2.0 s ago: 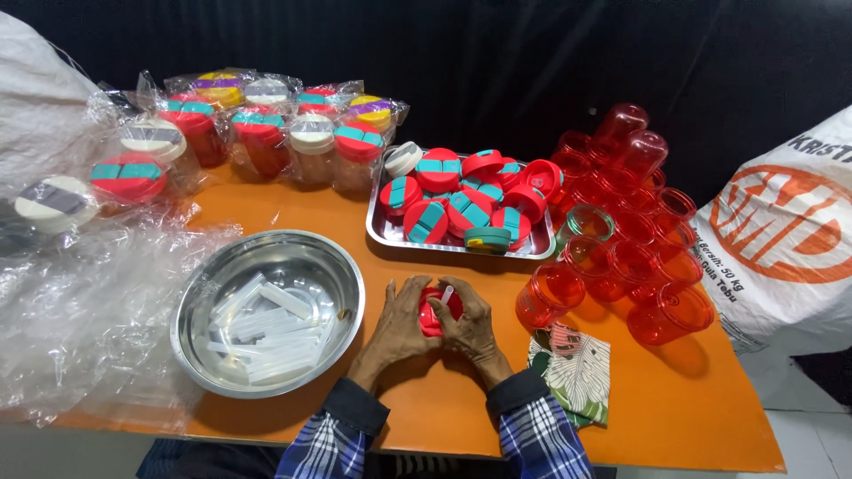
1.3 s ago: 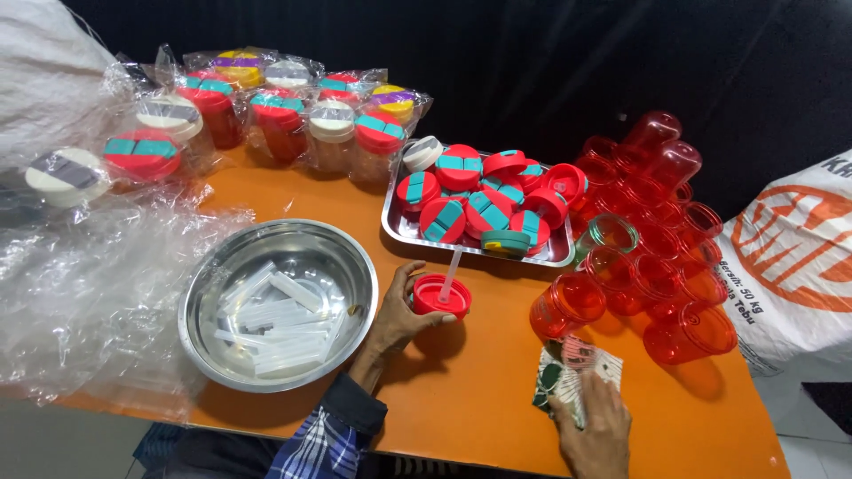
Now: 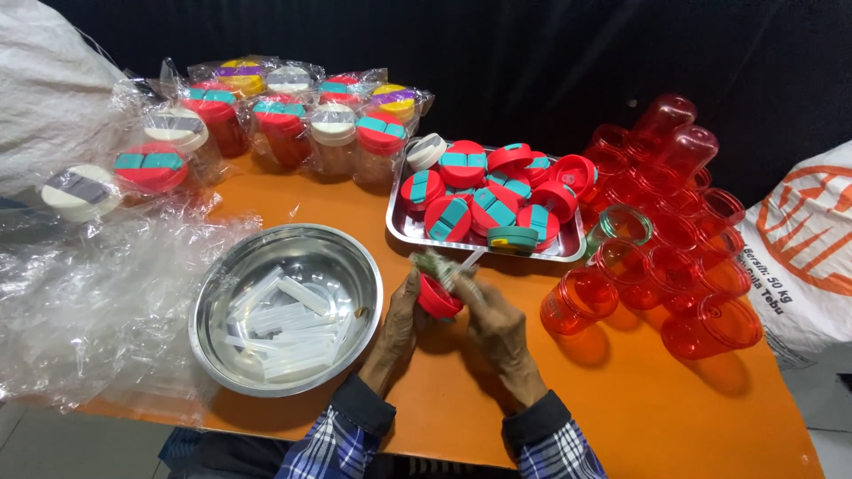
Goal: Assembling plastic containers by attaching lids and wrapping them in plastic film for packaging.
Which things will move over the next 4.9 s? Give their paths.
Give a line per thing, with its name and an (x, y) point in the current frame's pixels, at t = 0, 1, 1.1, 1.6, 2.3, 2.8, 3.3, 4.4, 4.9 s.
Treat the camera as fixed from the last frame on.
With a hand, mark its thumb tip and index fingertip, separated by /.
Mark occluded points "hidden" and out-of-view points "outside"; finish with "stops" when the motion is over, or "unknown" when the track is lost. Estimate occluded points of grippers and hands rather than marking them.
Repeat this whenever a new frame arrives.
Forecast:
red lid with teal flaps and straw: (438, 295) (439, 287) (435, 292) (443, 291) (440, 282) (435, 278) (434, 279) (446, 287) (423, 288)
green leaf-patterned cloth: (438, 269) (452, 260) (446, 266) (481, 270) (477, 281) (474, 279) (465, 256) (463, 268) (442, 282)
left hand: (417, 268)/(437, 278) (440, 286)/(433, 268) (429, 279)/(432, 274) (429, 277)/(436, 271) (459, 303)/(426, 255) (453, 294)/(426, 253) (444, 288)/(423, 253) (433, 290)/(441, 273) (421, 278)/(432, 267)
right hand: (471, 296)/(456, 280) (481, 292)/(467, 271) (473, 297)/(458, 280) (489, 280)/(487, 265) (488, 275)/(486, 265) (486, 277)/(483, 265) (469, 293)/(463, 278) (478, 294)/(466, 267) (462, 307)/(457, 281)

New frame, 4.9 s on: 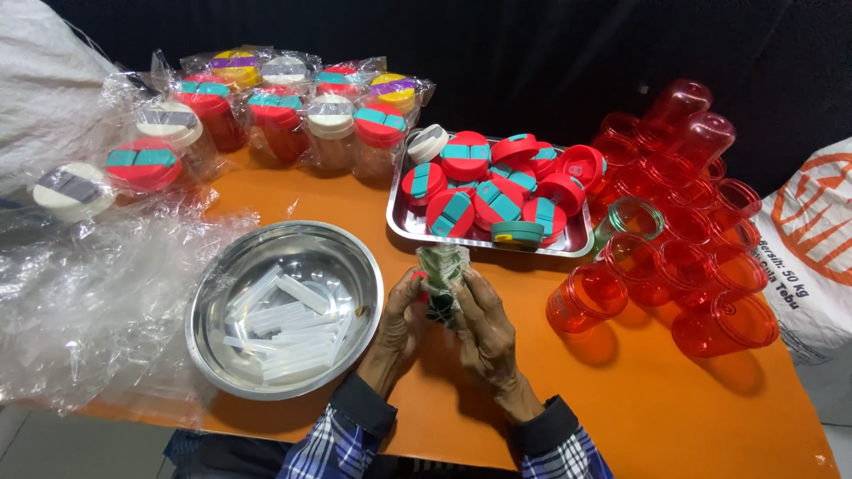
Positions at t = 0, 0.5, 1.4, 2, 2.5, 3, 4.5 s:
red lid with teal flaps and straw: (425, 285) (430, 286) (434, 284) (437, 283) (455, 293) (453, 305) (438, 273)
green leaf-patterned cloth: (443, 279) (447, 282) (453, 282) (461, 276) (473, 291) (477, 303) (586, 364)
left hand: (422, 274)/(434, 263) (420, 269)/(443, 263) (443, 286)/(448, 275) (459, 302)/(445, 260) (475, 313)/(452, 269) (466, 309)/(469, 274) (434, 278)/(427, 265)
right hand: (464, 305)/(459, 279) (471, 298)/(466, 275) (456, 312)/(456, 281) (460, 315)/(461, 276) (470, 280)/(462, 259) (479, 291)/(459, 266) (569, 340)/(596, 334)

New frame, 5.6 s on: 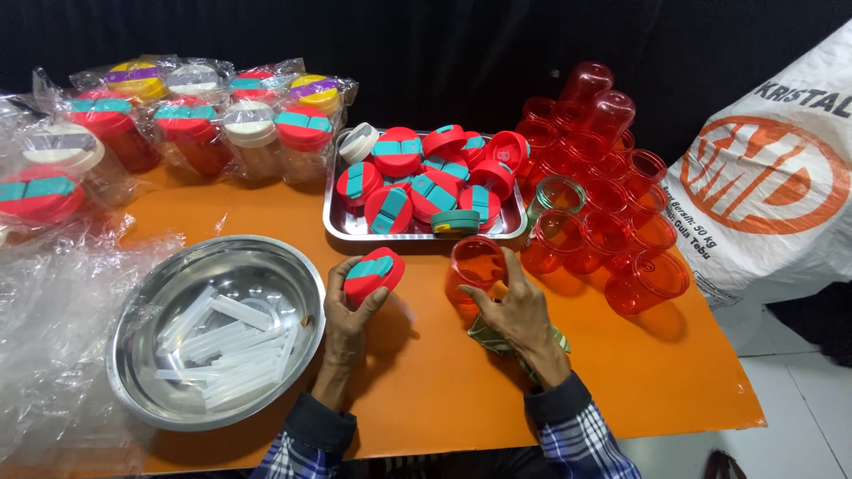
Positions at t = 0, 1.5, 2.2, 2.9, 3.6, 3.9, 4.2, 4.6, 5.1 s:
red lid with teal flaps and straw: (373, 274) (422, 253) (419, 253) (405, 256) (407, 254) (404, 256) (406, 261) (405, 262) (402, 255)
translucent red plastic cup: (475, 273) (441, 288) (416, 283) (410, 283) stops
left hand: (389, 290)/(362, 259) (452, 276)/(396, 224) (450, 285)/(389, 227) (442, 284)/(396, 237) (440, 281)/(400, 240) (440, 288)/(407, 241) (440, 285)/(401, 241) stops
right hand: (461, 288)/(496, 248) (426, 290)/(435, 257) (454, 272)/(457, 231) (401, 287)/(396, 228) (400, 285)/(402, 230) (383, 279)/(415, 230) (397, 286)/(394, 229) (396, 295)/(394, 219) (387, 281)/(412, 230)

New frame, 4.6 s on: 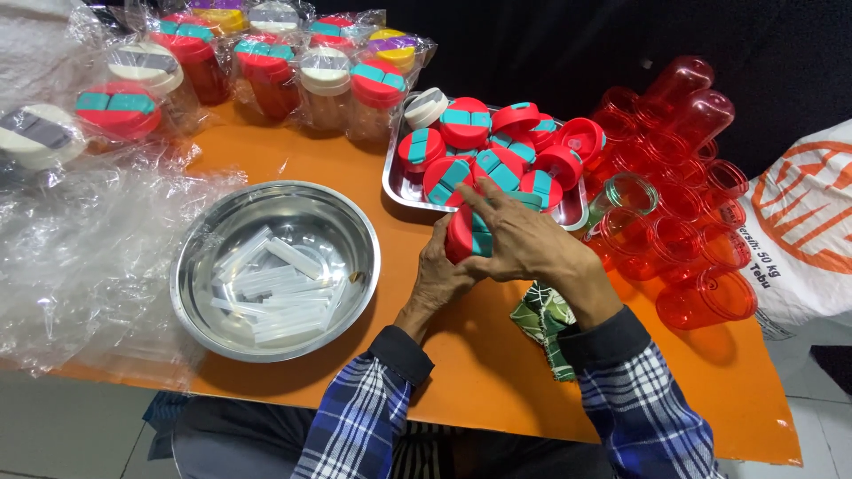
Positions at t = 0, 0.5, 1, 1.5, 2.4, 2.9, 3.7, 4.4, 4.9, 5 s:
right hand: (457, 266)/(465, 189) (446, 251)/(477, 204) (478, 273)/(449, 207) (466, 263)/(464, 204) (458, 259)/(472, 205) (451, 241)/(473, 181) (470, 259)/(471, 182) (463, 235)/(492, 200) (463, 265)/(485, 205) (452, 259)/(496, 212)

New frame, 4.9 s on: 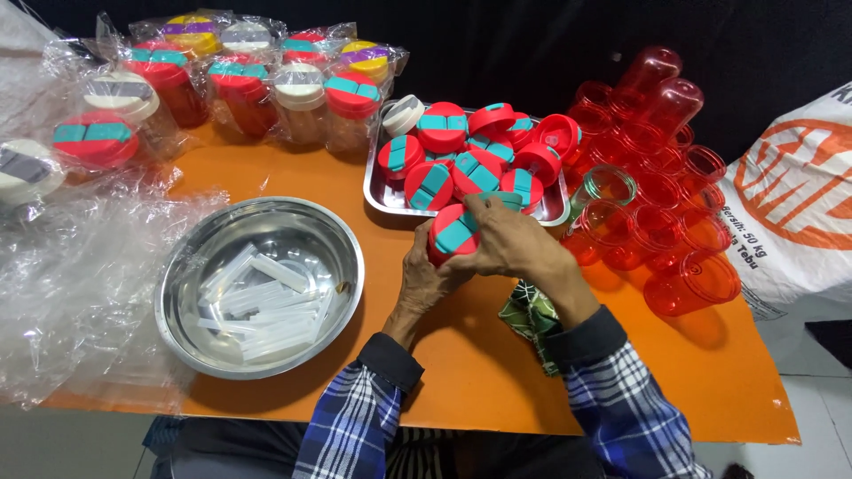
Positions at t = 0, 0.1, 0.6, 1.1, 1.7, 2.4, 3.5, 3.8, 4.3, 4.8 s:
left hand: (478, 260)/(441, 221) (476, 259)/(442, 221) (482, 265)/(440, 220) (479, 266)/(440, 220) (477, 264)/(442, 220) (455, 293)/(421, 235) (120, 312)/(44, 285) (144, 321)/(103, 296) (147, 322)/(97, 291) (116, 300)/(57, 275)
right hand: (446, 268)/(464, 207) (434, 262)/(476, 213) (453, 275)/(442, 195) (437, 265)/(463, 184) (435, 267)/(482, 196) (441, 258)/(488, 196) (156, 247)/(37, 221) (122, 241)/(75, 223) (79, 223)/(83, 209) (109, 207)/(130, 203)

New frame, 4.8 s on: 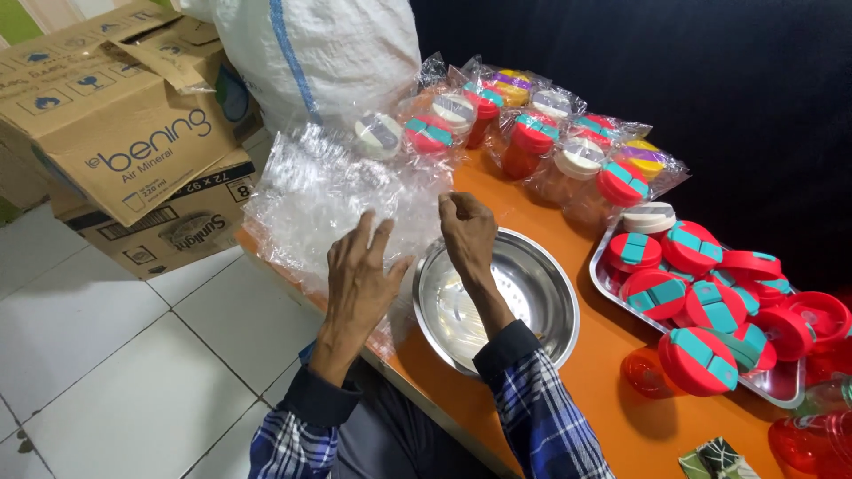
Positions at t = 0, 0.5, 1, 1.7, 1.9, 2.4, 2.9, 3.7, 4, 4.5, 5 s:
clear plastic bag: (373, 180) (384, 185) (410, 167) (491, 105) (519, 128) (588, 287) (627, 321) (663, 378) (649, 391) (683, 445) (644, 447)
left hand: (411, 259)/(392, 224) (407, 276)/(397, 239) (412, 282)/(401, 247) (445, 262)/(416, 217) (487, 253)/(436, 221) (577, 294)/(559, 289) (629, 360)/(592, 322) (631, 400)/(609, 371) (609, 389)/(609, 387) (602, 414)/(616, 403) (587, 400)/(585, 395)
right hand: (438, 193)/(442, 194) (442, 188)/(446, 183) (478, 174)/(477, 178) (541, 178)/(542, 176) (552, 211)/(553, 217) (663, 356)/(644, 335) (672, 400)/(687, 427) (704, 442)/(707, 450) (742, 467)/(706, 443) outside/(745, 449) (842, 477)/(809, 445)

